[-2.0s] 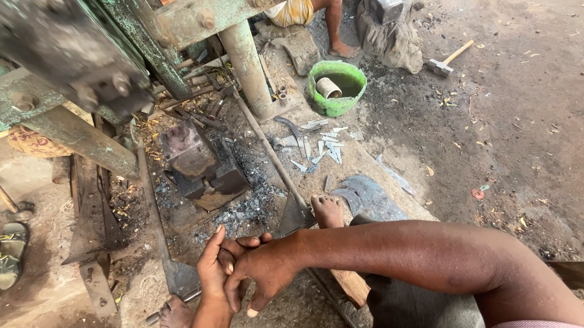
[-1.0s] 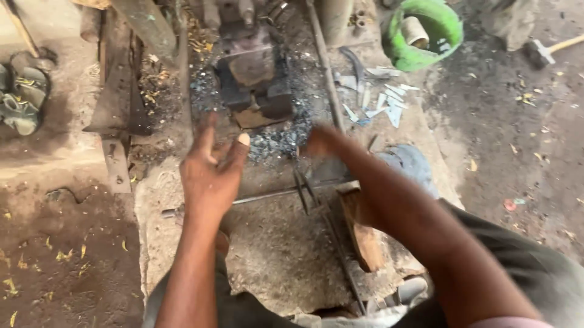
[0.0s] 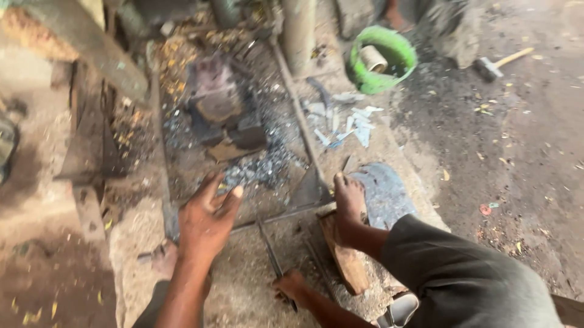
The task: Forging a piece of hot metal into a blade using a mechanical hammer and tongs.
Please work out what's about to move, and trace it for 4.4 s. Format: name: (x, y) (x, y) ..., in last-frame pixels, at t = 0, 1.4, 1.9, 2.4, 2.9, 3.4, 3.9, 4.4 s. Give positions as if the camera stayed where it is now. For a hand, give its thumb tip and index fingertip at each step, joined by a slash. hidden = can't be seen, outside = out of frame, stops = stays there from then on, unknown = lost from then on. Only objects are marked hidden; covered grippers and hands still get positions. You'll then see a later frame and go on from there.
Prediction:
long metal tongs: (273, 256) (282, 251) (282, 249) (283, 251) (283, 251) (282, 250) (282, 250) (271, 219)
left hand: (239, 192)/(220, 172) (238, 201)/(226, 181) (239, 200)/(228, 182) (241, 202)/(230, 181) (242, 201)/(231, 180) (242, 200)/(231, 182) (243, 200)/(230, 181) (247, 197)/(235, 175)
right hand: (308, 227)/(305, 222) (341, 183)/(336, 185) (340, 183)/(336, 181) (342, 180)/(341, 179) (341, 181)/(337, 182) (340, 188)/(337, 180) (339, 184)/(332, 187) (336, 199)/(327, 184)

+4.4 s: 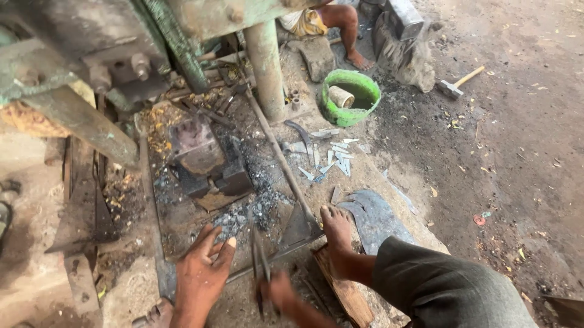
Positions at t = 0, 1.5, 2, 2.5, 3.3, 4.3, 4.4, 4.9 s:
long metal tongs: (260, 264) (303, 133) (303, 141) (295, 184) (254, 158) (242, 170) (245, 180) (232, 175)
curved hot metal blade: hidden hidden (307, 140) (248, 171) (207, 129) (179, 131) (173, 139) (176, 139)
right hand: (323, 233)/(312, 220) (302, 156)/(298, 145) (305, 154)/(303, 157) (329, 198)/(323, 193) (276, 184)/(275, 180) (253, 201)/(252, 211) (248, 203)/(240, 212) (244, 199)/(245, 202)

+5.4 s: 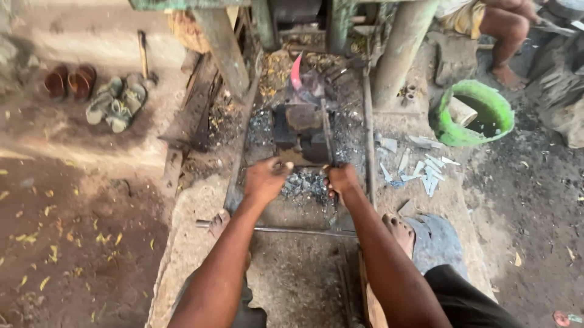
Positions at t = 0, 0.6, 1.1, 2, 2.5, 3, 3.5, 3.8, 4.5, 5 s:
long metal tongs: (328, 141) (329, 135) (338, 146) (335, 141) (341, 148) (349, 150) (363, 157) (371, 160) (378, 167) (364, 159)
curved hot metal blade: (297, 86) (307, 87) (316, 98) (314, 95) (312, 92) (323, 103) (321, 104) (327, 110) (330, 117) (315, 107)
left hand: (292, 165)/(282, 157) (324, 167)/(317, 161) (346, 161)/(344, 172) (342, 161)/(344, 168) (346, 166)/(348, 174) (358, 171)/(361, 178) (376, 177)/(380, 185) (386, 182)/(388, 186) (396, 191)/(398, 201) (380, 179)/(385, 190)
right hand: (325, 165)/(323, 169) (324, 159)/(320, 161) (336, 173)/(332, 172) (331, 166)/(331, 171) (339, 171)/(337, 177) (350, 177)/(347, 180) (366, 186)/(366, 193) (374, 192)/(375, 196) (385, 203)/(386, 207) (369, 190)/(367, 193)

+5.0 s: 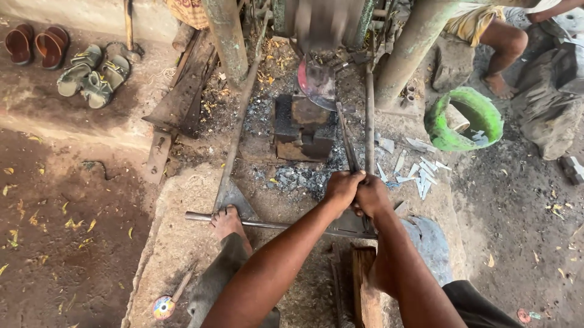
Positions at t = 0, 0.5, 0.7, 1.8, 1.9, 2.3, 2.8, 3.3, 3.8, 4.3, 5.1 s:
long metal tongs: (350, 150) (342, 147) (339, 145) (342, 146) (343, 146) (348, 147) (355, 151) (364, 155) (361, 155) (346, 145) (337, 125)
curved hot metal blade: (308, 91) (305, 87) (309, 92) (307, 92) (305, 90) (306, 91) (307, 97) (320, 99) (329, 94) (329, 95) (322, 89)
left hand: (364, 172)/(367, 183) (351, 166)/(353, 179) (346, 164)/(349, 175) (351, 165)/(354, 177) (354, 165)/(355, 177) (360, 165)/(361, 180) (370, 169)/(373, 182) (380, 177)/(381, 193) (368, 179)/(368, 192) (349, 165)/(348, 177) (336, 148)/(334, 151)
right hand: (351, 182)/(349, 184) (340, 175)/(338, 177) (336, 173)/(334, 177) (340, 174)/(338, 177) (341, 175)/(340, 177) (348, 179)/(347, 183) (359, 183)/(359, 189) (365, 191)/(365, 199) (355, 186)/(352, 191) (338, 172)/(335, 179) (324, 155)/(326, 152)

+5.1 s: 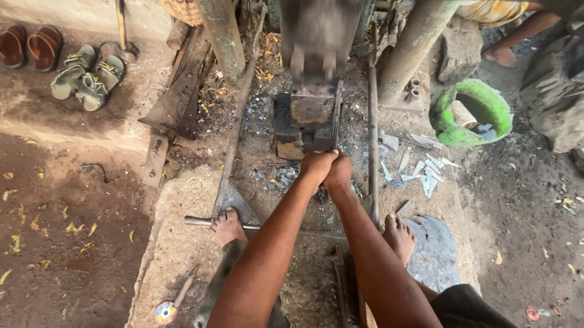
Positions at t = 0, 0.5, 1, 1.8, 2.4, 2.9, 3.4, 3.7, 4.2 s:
long metal tongs: (336, 126) (343, 137) (361, 146) (376, 159) (359, 148) (348, 142) (343, 142) (344, 146) (350, 147)
curved hot metal blade: (319, 88) (318, 80) (324, 88) (332, 102) (322, 88) (324, 89) (315, 86) (316, 93) (307, 88)
left hand: (336, 150)/(334, 153) (349, 157)/(348, 169) (370, 167)/(368, 178) (397, 179)/(390, 195) (370, 173)/(369, 185) (355, 164)/(353, 175) (353, 166)/(353, 177) (357, 170)/(356, 182) (366, 167)/(365, 183)
right hand: (324, 157)/(326, 154) (336, 167)/(339, 168) (355, 179)/(360, 178) (379, 198)/(380, 205) (356, 180)/(354, 186) (341, 171)/(338, 178) (340, 175)/(338, 182) (342, 179)/(341, 183) (353, 179)/(353, 185)

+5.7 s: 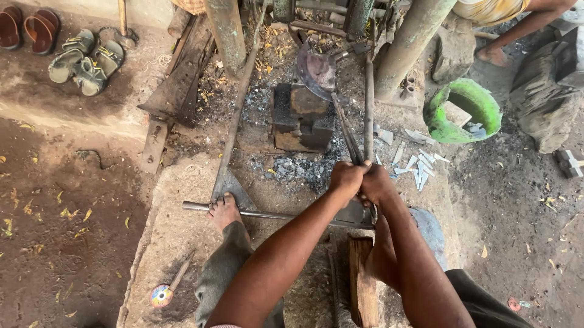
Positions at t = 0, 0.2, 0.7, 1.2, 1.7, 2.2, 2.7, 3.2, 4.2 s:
long metal tongs: (350, 140) (348, 138) (344, 134) (344, 130) (344, 131) (350, 134) (355, 137) (359, 140) (368, 151)
curved hot metal blade: (308, 82) (314, 87) (307, 77) (310, 73) (315, 83) (307, 77) (308, 81) (313, 90) (330, 86)
left hand: (368, 162)/(367, 176) (365, 160)/(364, 173) (358, 156)/(357, 169) (356, 148)/(354, 161) (361, 152)/(359, 166) (368, 155)/(369, 166) (375, 158)/(377, 169) (382, 159)/(384, 170) (387, 175)/(382, 189)
right hand: (355, 176)/(355, 183) (352, 173)/(352, 179) (346, 170)/(346, 174) (340, 158)/(339, 164) (345, 164)/(345, 169) (354, 170)/(356, 174) (362, 175)/(363, 178) (369, 179)/(369, 180) (372, 191)/(373, 199)

